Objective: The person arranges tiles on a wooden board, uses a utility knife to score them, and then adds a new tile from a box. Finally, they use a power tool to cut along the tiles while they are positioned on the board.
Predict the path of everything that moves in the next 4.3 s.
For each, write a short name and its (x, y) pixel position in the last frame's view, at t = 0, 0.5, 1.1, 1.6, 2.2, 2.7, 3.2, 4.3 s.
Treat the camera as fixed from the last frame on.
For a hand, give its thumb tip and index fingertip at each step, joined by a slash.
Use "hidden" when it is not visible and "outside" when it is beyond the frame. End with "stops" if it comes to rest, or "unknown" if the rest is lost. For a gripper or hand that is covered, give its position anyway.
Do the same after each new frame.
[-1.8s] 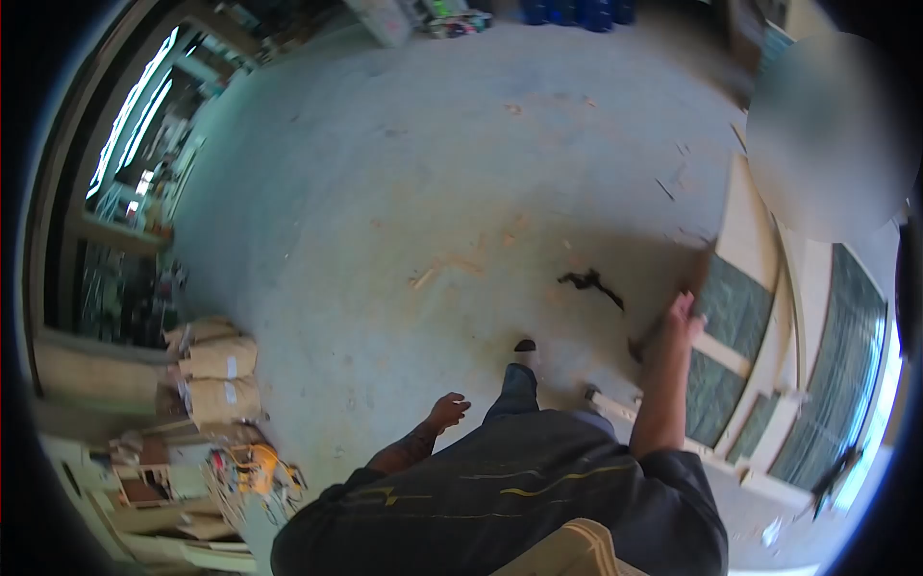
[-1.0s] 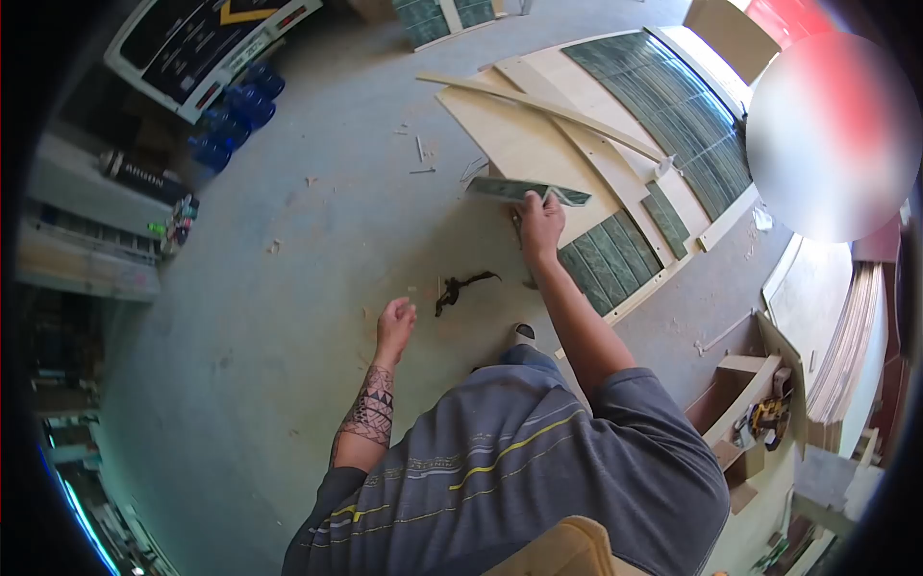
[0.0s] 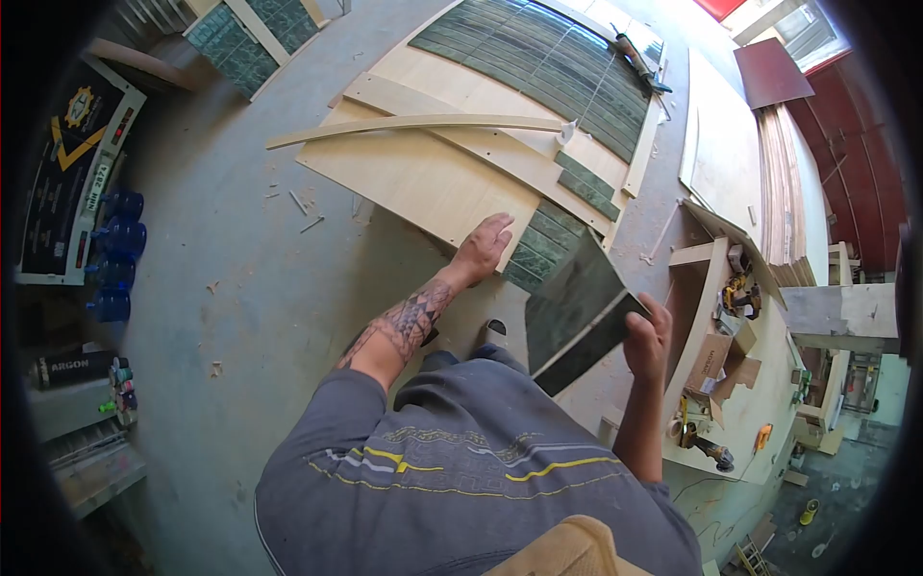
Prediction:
green marble mosaic tile sheet: (580, 312) (667, 379) (683, 318) (596, 250) (494, 212) (471, 221) (476, 219) (489, 214)
left hand: (509, 235)/(510, 214) (497, 209)/(484, 181) (480, 175)/(457, 148) (360, 172)/(322, 170) (452, 211)/(460, 201) (443, 242)/(442, 238) (450, 246)/(446, 246) (456, 241)/(453, 252)
right hand: (633, 316)/(636, 296) (708, 380)/(709, 366) (719, 329)/(718, 318) (640, 253)/(641, 244) (540, 167)/(554, 178) (474, 164)/(478, 164) (502, 189)/(501, 186) (506, 187)/(505, 185)

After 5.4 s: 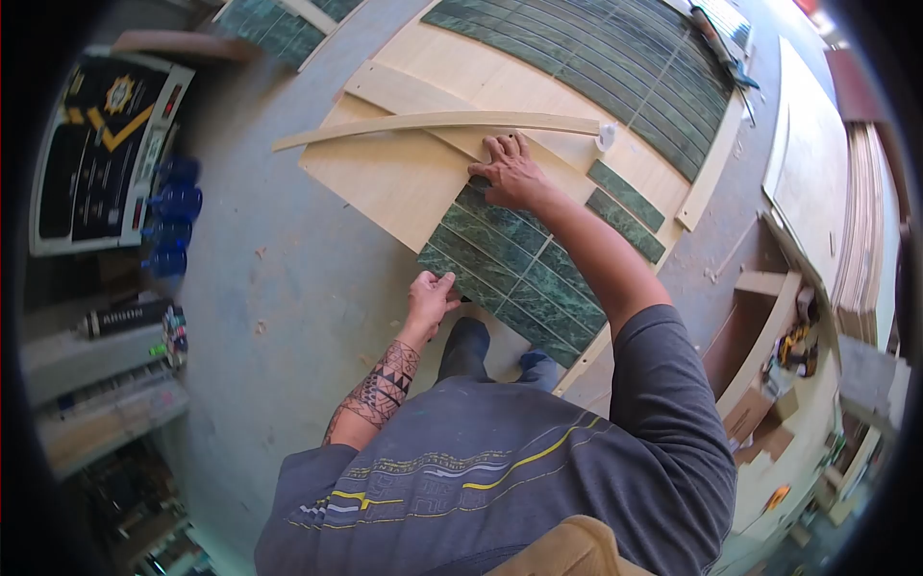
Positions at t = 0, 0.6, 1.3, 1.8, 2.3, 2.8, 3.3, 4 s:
green marble mosaic tile sheet: (483, 245) (480, 249) (480, 249) (434, 262) (441, 263) (447, 256) (475, 234) (481, 233)
left hand: (452, 273)/(447, 281) (462, 280)/(449, 277) (450, 288)/(444, 287) (394, 290)/(392, 286) (401, 293)/(402, 290) (415, 289)/(414, 289) (445, 268)/(438, 269) (453, 268)/(445, 272)
right hand: (493, 192)/(471, 168) (490, 195)/(479, 169) (538, 264)/(546, 244) (452, 206)/(475, 173) (459, 189)/(480, 170) (463, 218)/(464, 187) (523, 221)/(527, 203) (531, 218)/(535, 202)

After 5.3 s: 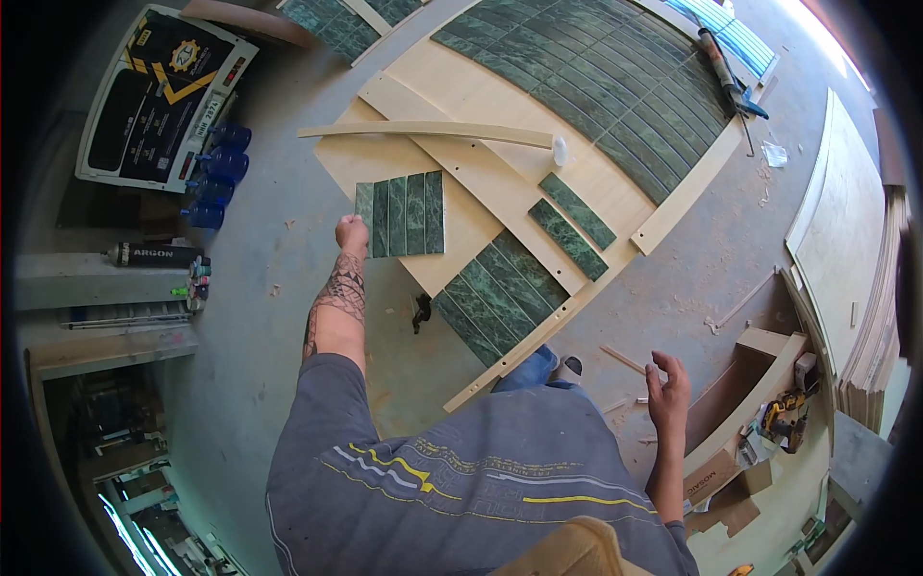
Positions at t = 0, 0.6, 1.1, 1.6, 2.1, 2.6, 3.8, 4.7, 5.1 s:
yellow utility knife: (651, 513) (651, 513) (651, 513) (651, 513) (635, 530) (617, 548) (430, 199) (426, 196) (422, 223)
left hand: (359, 214)/(356, 214) (367, 215)/(345, 210) (440, 455)/(429, 448) (587, 503)/(581, 505) (650, 488)/(655, 486) (598, 508)/(595, 514) (442, 220)/(432, 207) (441, 220)/(427, 201) (435, 249)/(422, 228)
right hand: (652, 367)/(656, 356) (597, 313)/(594, 299) (528, 307)/(514, 305) (543, 477)/(533, 471) (555, 515)/(544, 507) (522, 369)/(513, 359) (449, 164)/(444, 182) stops

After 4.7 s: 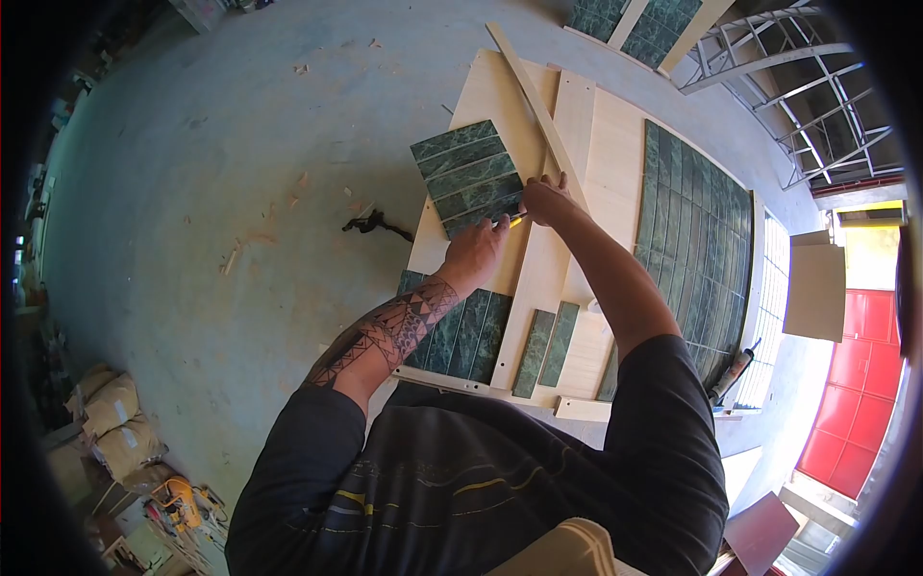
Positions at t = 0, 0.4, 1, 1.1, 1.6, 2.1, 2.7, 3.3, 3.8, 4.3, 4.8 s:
green marble mosaic tile sheet: (469, 177) (467, 179) (468, 178) (467, 179) (468, 176) (468, 177) (470, 179) (467, 172) (320, 107) (249, 243) (228, 268)
yellow utility knife: (512, 222) (484, 235) (435, 259) (422, 265) (497, 233) (478, 238) (372, 224) (403, 132) (246, 113) (188, 236) (170, 276)
left hand: (492, 241)/(502, 216) (463, 254)/(474, 228) (415, 274)/(425, 249) (403, 279)/(410, 257) (479, 245)/(485, 225) (458, 247)/(465, 229) (372, 235)/(362, 221) (421, 138)/(416, 143) (274, 122)/(260, 117) (210, 242)/(195, 235) (192, 281)/(179, 276)
right hand: (537, 212)/(522, 210) (537, 214)/(526, 209) (536, 214)/(527, 211) (535, 214)/(526, 211) (536, 216)/(526, 209) (535, 215)/(526, 209) (516, 221)/(524, 208) (477, 240)/(509, 217) (402, 215)/(422, 175) (473, 209)/(520, 201) (446, 190)/(472, 177)

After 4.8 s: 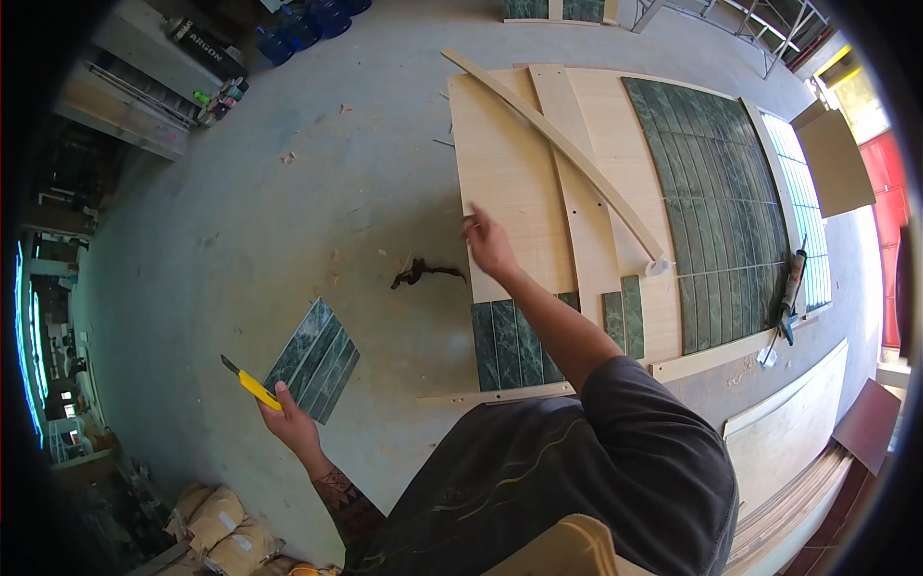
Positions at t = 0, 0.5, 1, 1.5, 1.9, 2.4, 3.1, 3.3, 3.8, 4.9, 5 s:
green marble mosaic tile sheet: (312, 361) (318, 336) (328, 331) (407, 245) (502, 231) (514, 245) (494, 239) (496, 219) (495, 206) (500, 200) (502, 199)
yellow utility knife: (255, 387) (265, 364) (269, 359) (332, 288) (431, 266) (458, 272) (417, 243) (419, 202) (421, 184) (558, 237) (551, 244)
left hand: (277, 385)/(262, 384) (287, 360)/(270, 358) (292, 357)/(275, 354) (354, 279)/(353, 277) (446, 251)/(444, 246) (470, 285)/(466, 285) (434, 255)/(430, 254) (431, 216)/(426, 212) (430, 192)/(413, 185) (533, 253)/(537, 235) (521, 257)/(527, 240)
right hand: (479, 219)/(497, 198) (414, 274)/(405, 238) (431, 254)/(437, 220) (457, 257)/(437, 255) (540, 229)/(538, 228) (554, 239)/(562, 223) (559, 225)/(556, 216) (547, 209)/(528, 201) (550, 218)/(530, 208) (546, 206)/(525, 197) (545, 205)/(526, 197)

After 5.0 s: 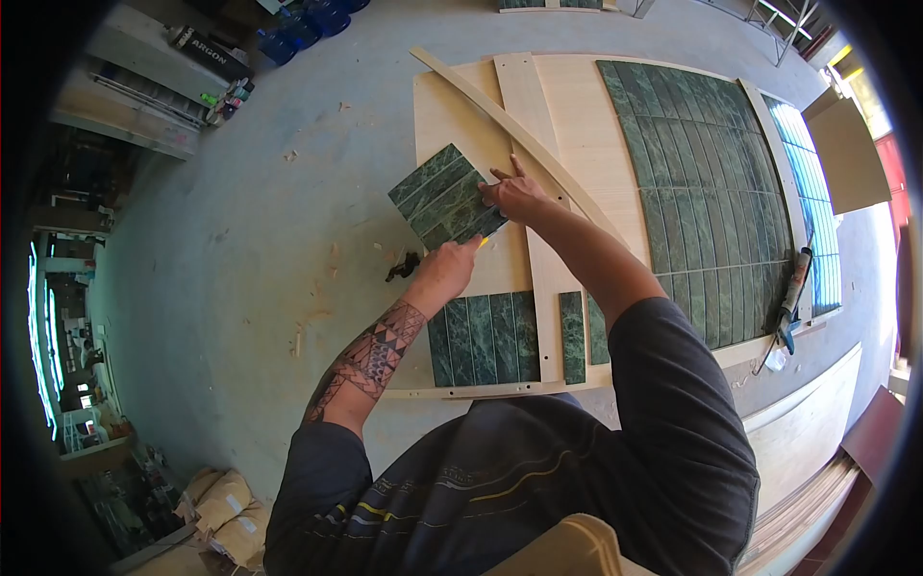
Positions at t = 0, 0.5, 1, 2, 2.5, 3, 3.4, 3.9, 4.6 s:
green marble mosaic tile sheet: (447, 199) (448, 203) (442, 203) (432, 209) (444, 204) (456, 236) (462, 241) stops
yellow utility knife: (479, 245) (492, 268) (495, 257) (525, 232) (522, 242) stops
left hand: (466, 257)/(476, 238) (471, 279)/(474, 260) (486, 263)/(484, 255) (542, 247)/(537, 228) (405, 192)/(400, 189) (416, 253)/(411, 240) (423, 267)/(415, 247) (428, 278)/(419, 254) (427, 281)/(420, 257)
right hand: (499, 202)/(481, 194) (499, 201)/(481, 196) (498, 201)/(483, 195) (521, 245)/(522, 228) (438, 280)/(436, 255) (487, 274)/(489, 269) (501, 252)/(495, 242) (507, 234)/(498, 191) (513, 238)/(504, 193)

